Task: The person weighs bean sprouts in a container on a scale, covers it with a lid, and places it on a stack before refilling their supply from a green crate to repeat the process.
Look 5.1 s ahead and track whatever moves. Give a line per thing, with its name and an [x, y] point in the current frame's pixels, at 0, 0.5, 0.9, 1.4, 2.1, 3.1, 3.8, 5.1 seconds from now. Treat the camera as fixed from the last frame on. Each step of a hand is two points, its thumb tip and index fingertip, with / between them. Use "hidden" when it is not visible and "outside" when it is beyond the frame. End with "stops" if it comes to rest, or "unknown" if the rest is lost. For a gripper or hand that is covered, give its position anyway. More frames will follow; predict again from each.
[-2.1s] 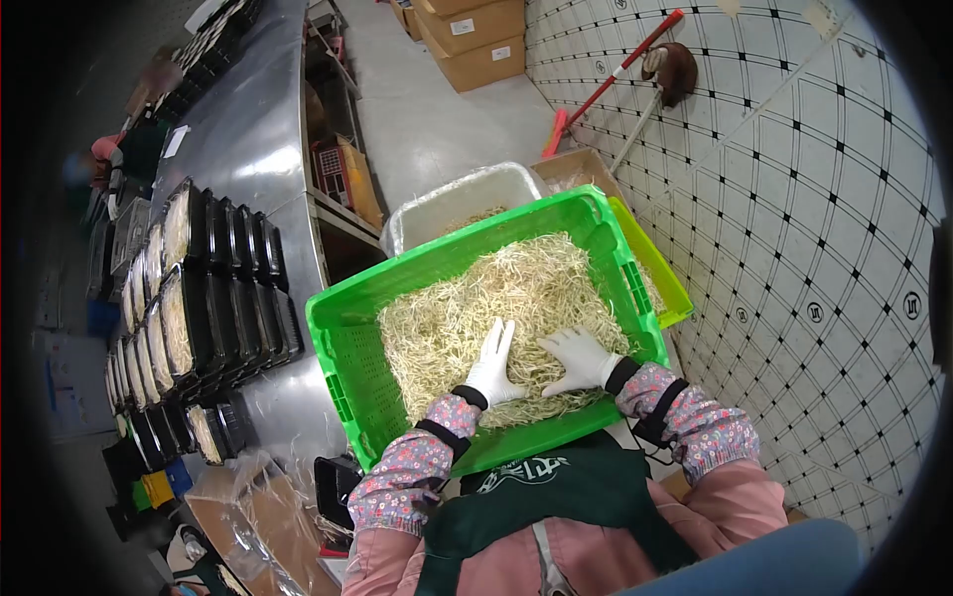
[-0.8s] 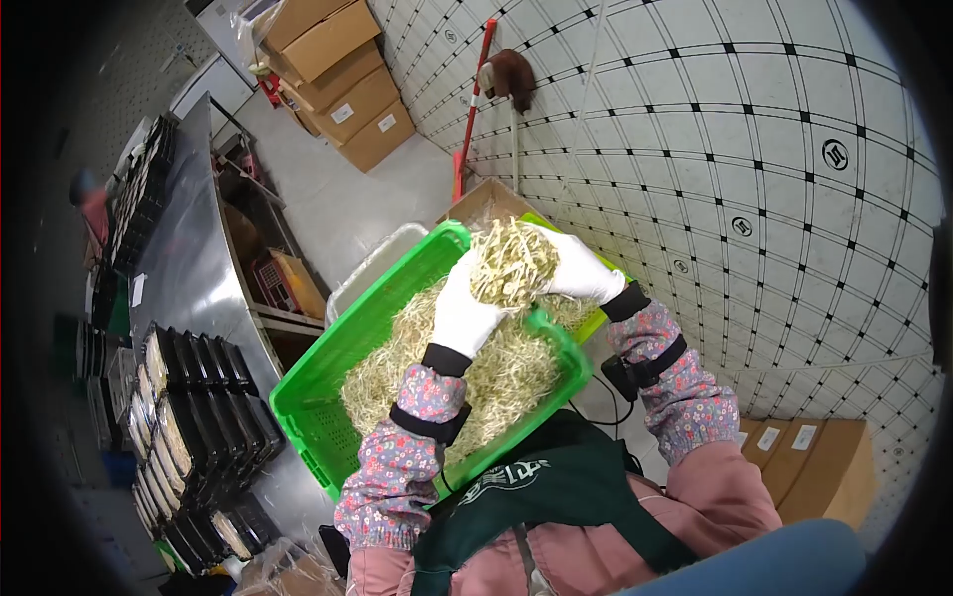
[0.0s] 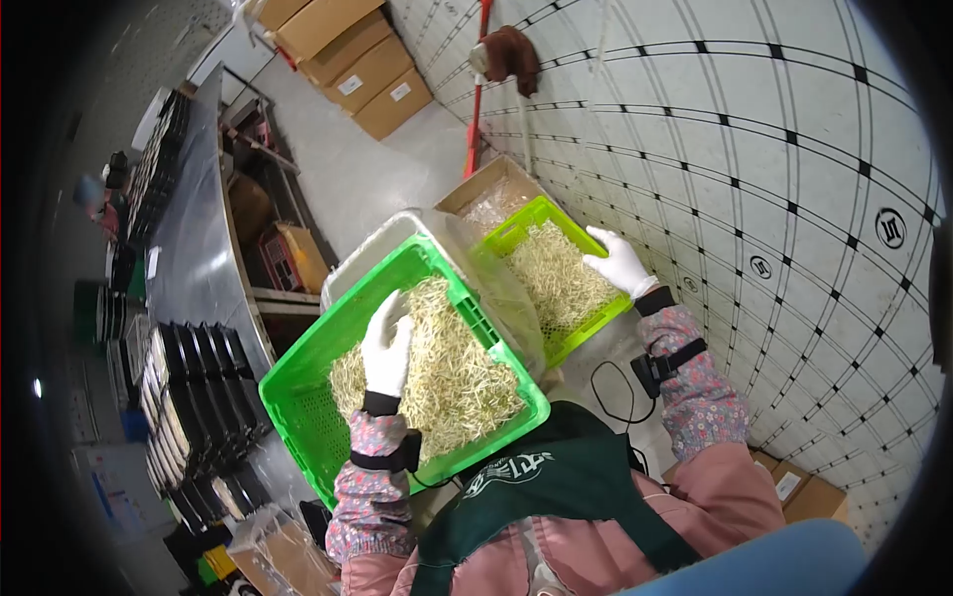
large handful of bean sprouts: hidden hidden hidden [446, 405] [499, 270] hidden hidden hidden
left hand: [412, 324]/[398, 295] [429, 452]/[400, 398] [440, 441]/[425, 388] [437, 417]/[429, 379] [486, 292]/[469, 246] [411, 423]/[380, 390] [421, 413]/[385, 384] [392, 357]/[383, 343]
right hand: [584, 264]/[587, 232] [460, 418]/[424, 369] [480, 416]/[426, 386] [467, 405]/[436, 372] [504, 298]/[495, 240] [421, 386]/[409, 348] [420, 395]/[408, 373] [415, 318]/[418, 297]

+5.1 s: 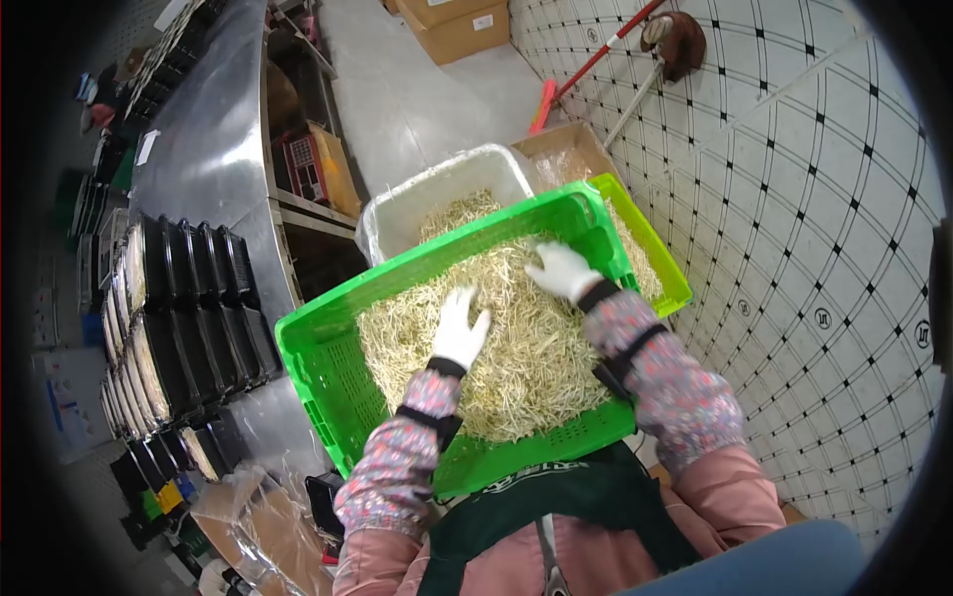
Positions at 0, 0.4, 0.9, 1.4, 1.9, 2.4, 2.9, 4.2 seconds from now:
large handful of bean sprouts: hidden hidden [543, 403] [589, 310] [713, 268] hidden hidden hidden
left hand: [490, 318]/[478, 297] [543, 427]/[541, 390] [534, 381]/[510, 371] [594, 332]/[579, 303] [707, 260]/[674, 234] [442, 390]/[419, 376] [503, 413]/[480, 384] [316, 398]/[307, 388]
right hand: [530, 277]/[532, 251] [554, 388]/[554, 355] [545, 382]/[551, 356] [608, 342]/[603, 311] [703, 254]/[706, 235] [579, 363]/[559, 314] [542, 424]/[520, 399] [619, 288]/[619, 271]

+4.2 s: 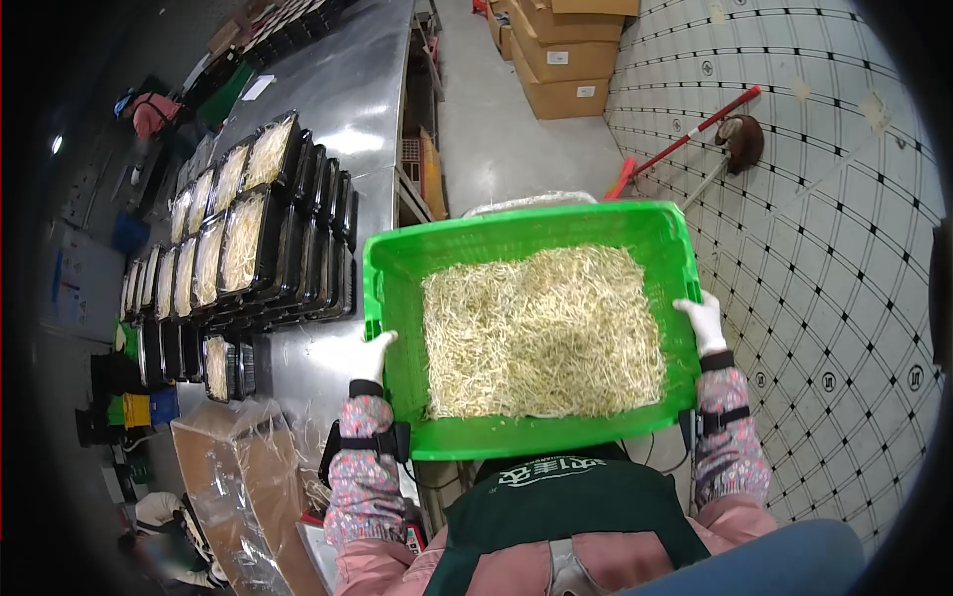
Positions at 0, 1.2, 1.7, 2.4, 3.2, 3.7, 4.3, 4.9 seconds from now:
right hand: [677, 304]/[679, 294] [685, 304]/[690, 302] [668, 298]/[676, 294] [665, 303]/[686, 280] [616, 404]/[591, 399] [610, 388]/[576, 363] [596, 407]/[563, 358] [633, 327]/[630, 298]

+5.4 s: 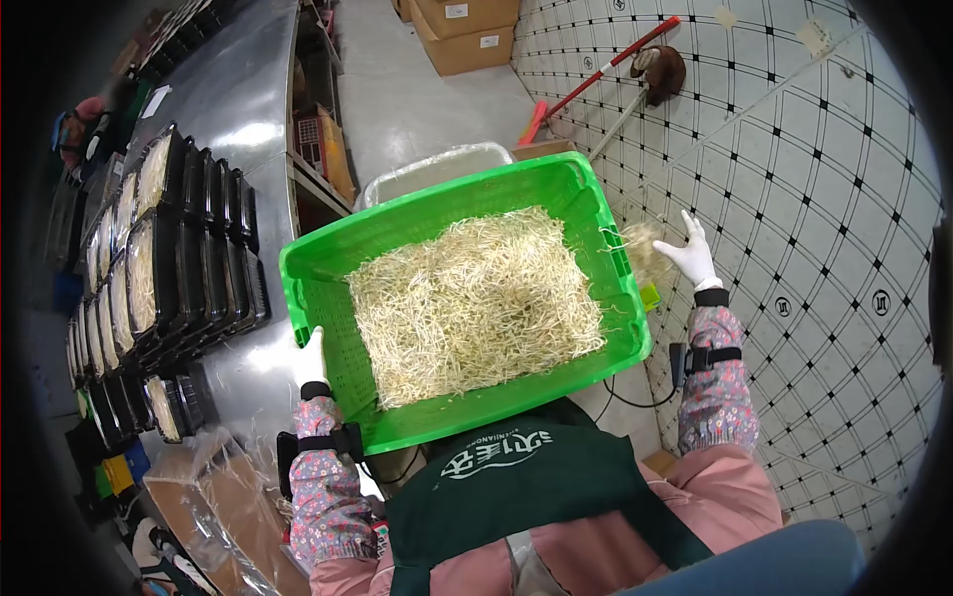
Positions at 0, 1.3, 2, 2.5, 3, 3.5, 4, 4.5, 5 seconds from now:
green plastic crate of bean sprouts: [468, 304] [464, 307] [448, 305] [451, 307] [465, 305] [482, 296] [580, 360] [689, 449] [648, 429]
small handful of bean sprouts: hidden hidden hidden [492, 291] [646, 225] hidden hidden hidden hidden
left hand: [316, 328]/[308, 327] [318, 328]/[306, 332] [320, 328]/[309, 332] [319, 330]/[309, 334] [319, 328]/[309, 327] [316, 329]/[307, 320] [368, 406]/[360, 342] [665, 407]/[659, 394] [627, 383]/[621, 357]
right hand: [664, 243]/[683, 210] [652, 230]/[654, 193] [492, 377]/[456, 356] [499, 304]/[487, 294] [649, 238]/[653, 207] [595, 237]/[600, 235] [687, 375]/[683, 367] [712, 497]/[709, 495] [674, 489]/[668, 489]

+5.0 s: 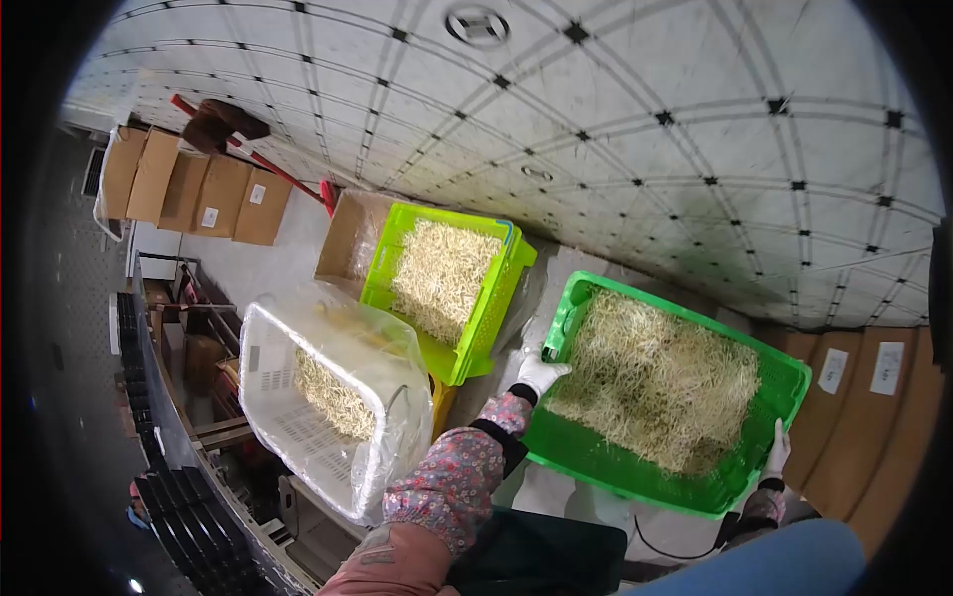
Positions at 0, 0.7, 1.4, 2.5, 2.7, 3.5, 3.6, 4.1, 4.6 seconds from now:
green plastic crate of bean sprouts: [663, 390] [580, 391] stops
lime-green perforated crate: [444, 283] [444, 283] [402, 287] [396, 436] [336, 518] [278, 457] [319, 416] [241, 439] [195, 402]
left hand: [567, 367]/[538, 339] [536, 383]/[519, 365] [442, 448]/[447, 435] [460, 502]/[446, 474] [439, 556]/[417, 516] [354, 540]/[364, 516] [287, 526]/[280, 510] [251, 486]/[266, 489] [224, 488]/[236, 495]
right hand: [781, 421]/[779, 419] [682, 356]/[703, 342] [471, 316]/[478, 308] [615, 528]/[626, 521] [631, 592]/[640, 590] [388, 343]/[381, 330] [392, 319]/[388, 307] [338, 299]/[365, 319] [269, 245]/[291, 259]

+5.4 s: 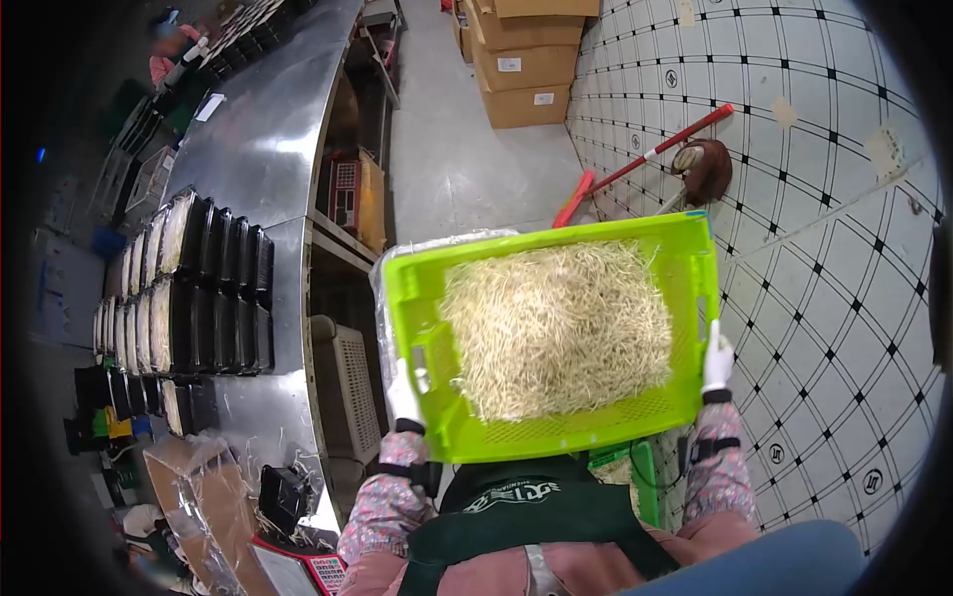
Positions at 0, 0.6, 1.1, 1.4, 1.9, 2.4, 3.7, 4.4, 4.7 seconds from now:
lime-green perforated crate: [554, 337] [500, 331] [504, 327] [515, 359] [510, 362] [506, 351] [520, 357] [526, 338] [496, 353]
left hand: [395, 354]/[415, 360] [339, 351]/[364, 365] [336, 341]/[363, 355] [359, 375]/[380, 379] [351, 381]/[374, 384] [348, 379]/[372, 386] [376, 379]/[394, 382] [382, 357]/[393, 372] [349, 361]/[360, 371]
right hand: [709, 320]/[703, 337] [660, 313]/[655, 325] [667, 307]/[655, 326] [686, 342]/[671, 357] [679, 346]/[665, 361] [680, 337]/[666, 350] [686, 325]/[670, 344] [698, 331]/[676, 344] [646, 330]/[646, 342]

